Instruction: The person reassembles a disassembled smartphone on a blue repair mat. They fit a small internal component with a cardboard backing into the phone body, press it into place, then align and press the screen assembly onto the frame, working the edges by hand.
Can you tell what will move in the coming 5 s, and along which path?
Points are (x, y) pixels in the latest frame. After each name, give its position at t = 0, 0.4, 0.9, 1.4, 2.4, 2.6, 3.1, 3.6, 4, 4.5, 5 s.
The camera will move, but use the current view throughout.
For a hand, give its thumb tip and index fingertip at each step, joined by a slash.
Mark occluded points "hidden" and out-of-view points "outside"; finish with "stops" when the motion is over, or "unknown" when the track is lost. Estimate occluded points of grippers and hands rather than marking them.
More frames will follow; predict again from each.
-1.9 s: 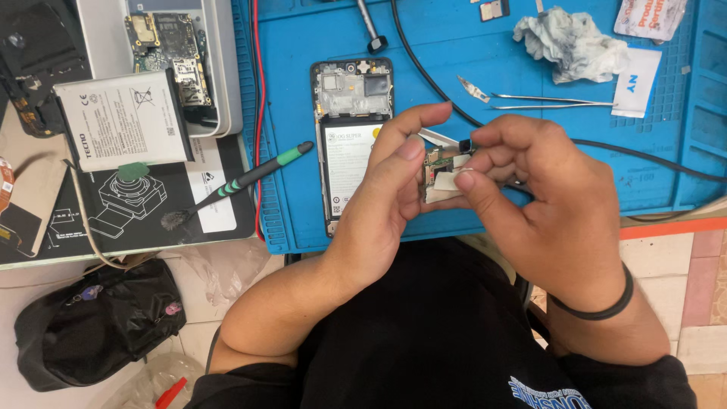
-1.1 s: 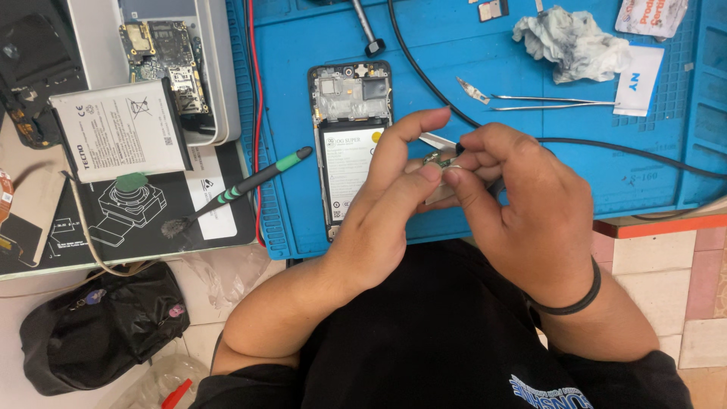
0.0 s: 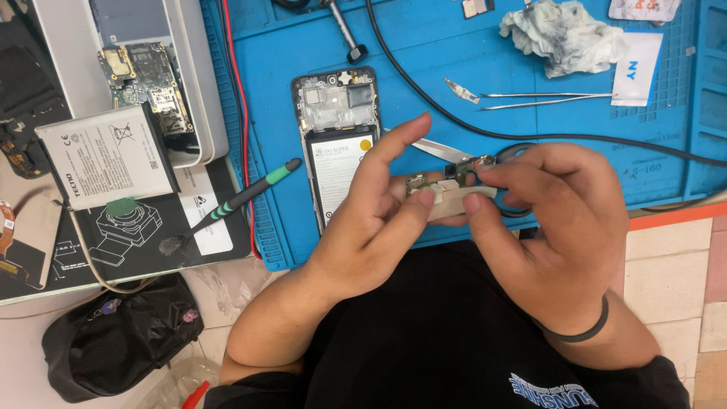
green circuit board with beige backing: (448, 191) (441, 204) (410, 186) (408, 191) (418, 198) (417, 213) (424, 223) (421, 219) (395, 200) (368, 196) (366, 195)
black-handled scissors: (461, 158) (461, 158) (467, 158) (594, 157) (494, 241) (508, 239) (504, 239) (498, 234) (524, 211) (517, 172) (568, 178)
left hand: (426, 200)/(426, 121) (424, 203)/(417, 119) (390, 189)/(369, 108) (396, 191)/(365, 94) (400, 206)/(366, 102) (402, 222)/(369, 109) (402, 231)/(376, 112) (398, 224)/(375, 113) (369, 208)/(347, 108) (342, 205)/(315, 110) (343, 207)/(313, 111)
right hand: (471, 188)/(490, 163) (508, 178)/(518, 150) (509, 208)/(508, 147) (579, 247)/(590, 158) (521, 290)/(510, 245) (555, 287)/(521, 217) (556, 285)/(515, 220) (547, 275)/(510, 210) (549, 241)/(542, 193) (565, 196)/(546, 151) (440, 174)/(440, 143)

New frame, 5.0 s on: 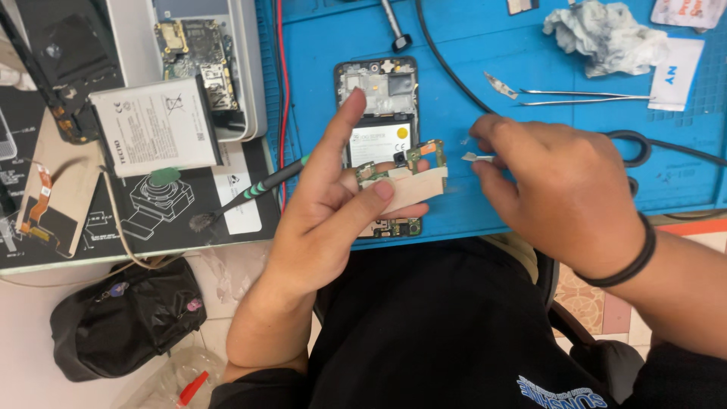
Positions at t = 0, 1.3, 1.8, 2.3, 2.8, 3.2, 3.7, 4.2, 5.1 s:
green circuit board with beige backing: (404, 180) (444, 166) (449, 173) (451, 175) (450, 173) (443, 164) (451, 168) (447, 170) (448, 182)
left hand: (381, 190)/(357, 95) (432, 205)/(438, 134) (439, 212)/(454, 148) (440, 212)/(455, 154) (439, 212)/(454, 152) (422, 197)/(435, 133) (433, 197)/(442, 136) (425, 185)/(433, 130) (434, 191)/(435, 126)
right hand: (476, 165)/(480, 133) (471, 168)/(520, 108) (466, 171)/(530, 129) (467, 180)/(533, 133) (465, 176)/(517, 134) (489, 183)/(541, 141) (488, 180)/(523, 138) (475, 190)/(515, 141) (476, 188)/(522, 124)

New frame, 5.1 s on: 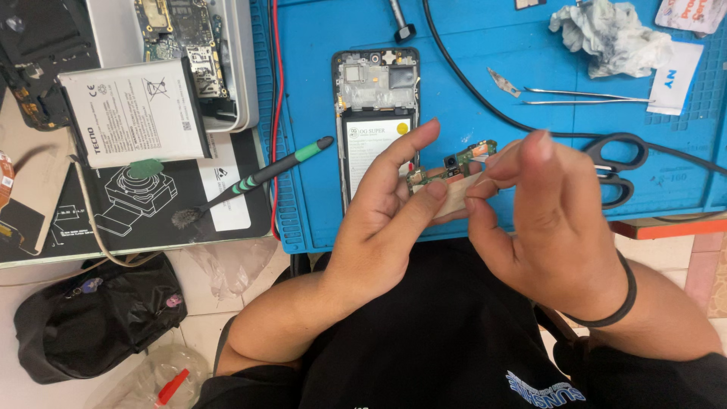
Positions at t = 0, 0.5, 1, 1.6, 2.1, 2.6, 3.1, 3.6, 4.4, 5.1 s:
left hand: (436, 191)/(438, 123) (440, 202)/(431, 132) (431, 200)/(425, 125) (429, 196)/(418, 124) (435, 189)/(408, 109) (445, 199)/(421, 119) (446, 203)/(424, 119) (441, 201)/(423, 124) (445, 205)/(424, 123) (451, 194)/(422, 124)
right hand: (479, 188)/(542, 124) (472, 182)/(568, 87) (475, 178)/(565, 113) (482, 176)/(595, 87) (563, 178)/(662, 94) (493, 190)/(598, 78) (506, 190)/(600, 68) (532, 176)/(579, 96) (498, 196)/(552, 112) (511, 179)/(625, 94)

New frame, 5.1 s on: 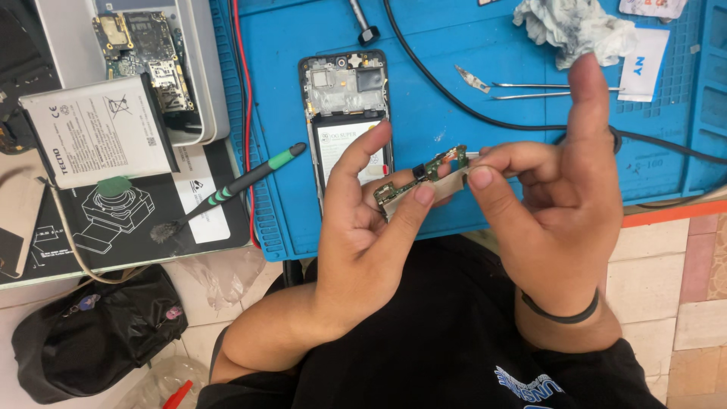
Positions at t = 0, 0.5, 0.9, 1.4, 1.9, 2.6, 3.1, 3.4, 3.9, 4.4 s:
green circuit board with beige backing: (423, 184) (431, 192) (430, 192) (431, 192) (428, 197) (427, 207) (445, 222) (451, 229) (470, 265) (532, 193)
left hand: (421, 194)/(390, 125) (432, 207)/(397, 142) (431, 206)/(394, 135) (432, 207)/(400, 140) (431, 209)/(401, 144) (429, 220)/(398, 148) (434, 238)/(397, 149) (431, 244)/(395, 158) (428, 271)/(396, 151) (390, 212)/(337, 153)
right hand: (483, 175)/(589, 84) (484, 173)/(592, 93) (481, 186)/(578, 74) (484, 174)/(592, 87) (479, 179)/(583, 100) (464, 207)/(498, 115) (481, 231)/(485, 186) (493, 239)/(503, 175) (462, 307)/(449, 224) (527, 238)/(499, 160)

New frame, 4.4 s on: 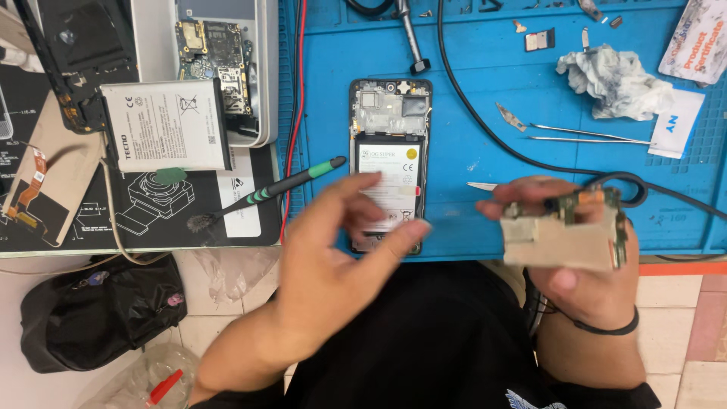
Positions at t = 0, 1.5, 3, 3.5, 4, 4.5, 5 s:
green circuit board with beige backing: (563, 233) (550, 165) (497, 124) (497, 125) (499, 133) (484, 137) (471, 156)
open smartphone body with battery: (390, 166) (398, 173) (431, 198) (433, 200) (437, 200) stops
left hand: (419, 232)/(376, 170) (401, 194)/(383, 154) (419, 226)/(417, 179) (418, 229)/(418, 184) (420, 229)/(421, 183) (421, 232)/(423, 187) (422, 233)/(427, 187)
right hand: (554, 276)/(533, 197) (573, 198)/(539, 152) (526, 145)/(534, 114) (531, 152)/(536, 122) (529, 158)/(535, 123) (529, 152)/(536, 124) (509, 173)/(506, 151)

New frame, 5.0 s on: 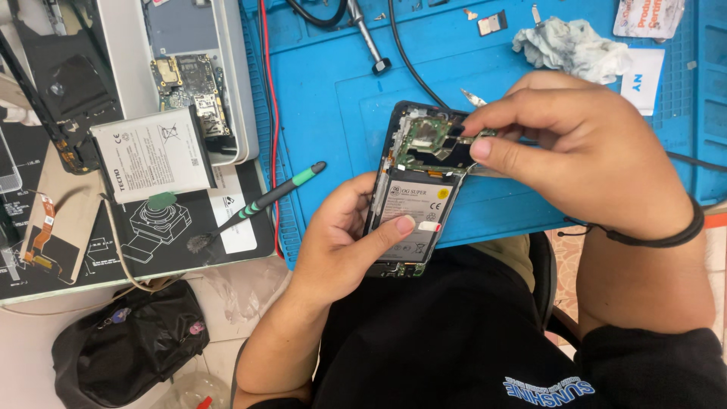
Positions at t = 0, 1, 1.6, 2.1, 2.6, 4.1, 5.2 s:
green circuit board with beige backing: (441, 142) (439, 142) (434, 136) (436, 138) (438, 139) (429, 164) (423, 170)
open smartphone body with battery: (418, 191) (419, 192) (416, 187) (418, 188) hidden (421, 205) (419, 208)
right hand: (478, 153)/(472, 132) (476, 150)/(472, 129) (441, 174)/(464, 122) (450, 173)/(470, 125) (468, 149)/(480, 125) (477, 155)/(494, 133) (459, 167)/(455, 151)

